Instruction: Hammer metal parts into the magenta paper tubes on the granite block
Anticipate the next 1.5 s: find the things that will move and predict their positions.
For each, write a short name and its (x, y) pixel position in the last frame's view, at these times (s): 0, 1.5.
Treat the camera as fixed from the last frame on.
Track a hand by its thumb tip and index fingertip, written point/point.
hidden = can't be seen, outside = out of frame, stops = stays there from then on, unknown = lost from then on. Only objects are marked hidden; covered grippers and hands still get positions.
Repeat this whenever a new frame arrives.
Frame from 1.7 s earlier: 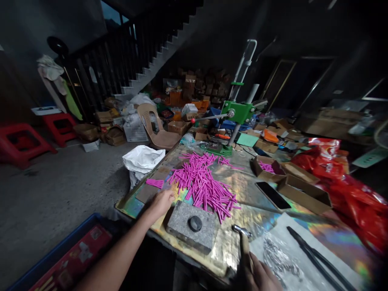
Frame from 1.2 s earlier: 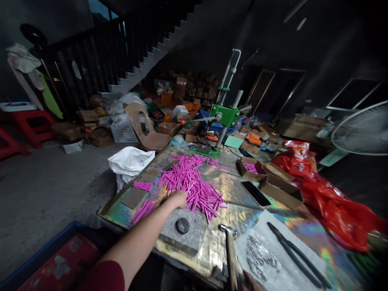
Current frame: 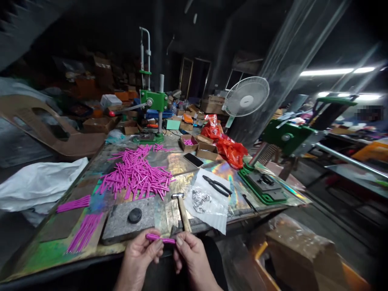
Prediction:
left hand: (164, 242)/(161, 238) (170, 241)/(169, 246)
right hand: (176, 237)/(175, 248) (213, 202)/(211, 201)

